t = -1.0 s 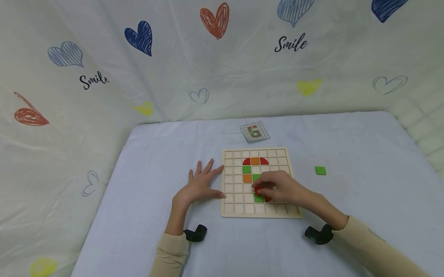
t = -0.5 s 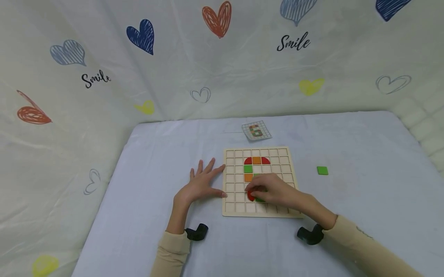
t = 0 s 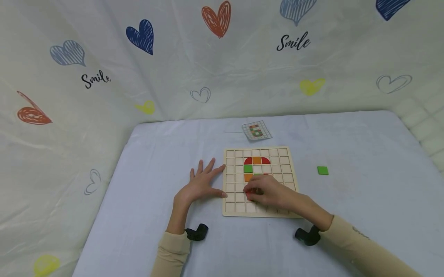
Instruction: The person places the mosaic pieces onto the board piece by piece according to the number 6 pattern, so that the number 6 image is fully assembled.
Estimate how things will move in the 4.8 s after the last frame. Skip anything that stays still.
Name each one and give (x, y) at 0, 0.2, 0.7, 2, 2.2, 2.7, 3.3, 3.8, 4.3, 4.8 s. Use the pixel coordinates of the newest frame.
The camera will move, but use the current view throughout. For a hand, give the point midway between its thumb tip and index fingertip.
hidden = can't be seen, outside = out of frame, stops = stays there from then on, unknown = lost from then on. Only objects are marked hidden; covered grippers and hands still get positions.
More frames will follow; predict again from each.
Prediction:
green square mosaic piece: (323, 170) (323, 170) (323, 170) (323, 170) (323, 170) (323, 168) (325, 169) (326, 171) (324, 176) (314, 178)
right hand: (252, 197) (252, 199) (255, 200) (309, 175) (317, 171) (326, 170) (326, 171) (329, 174) (330, 176) (323, 178)

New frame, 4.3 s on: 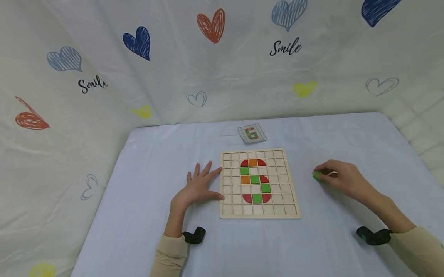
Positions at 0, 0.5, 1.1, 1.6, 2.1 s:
green square mosaic piece: (318, 175) (309, 177) (292, 179) (278, 182) hidden
right hand: (324, 176) (317, 178) (299, 181) (285, 184) unknown

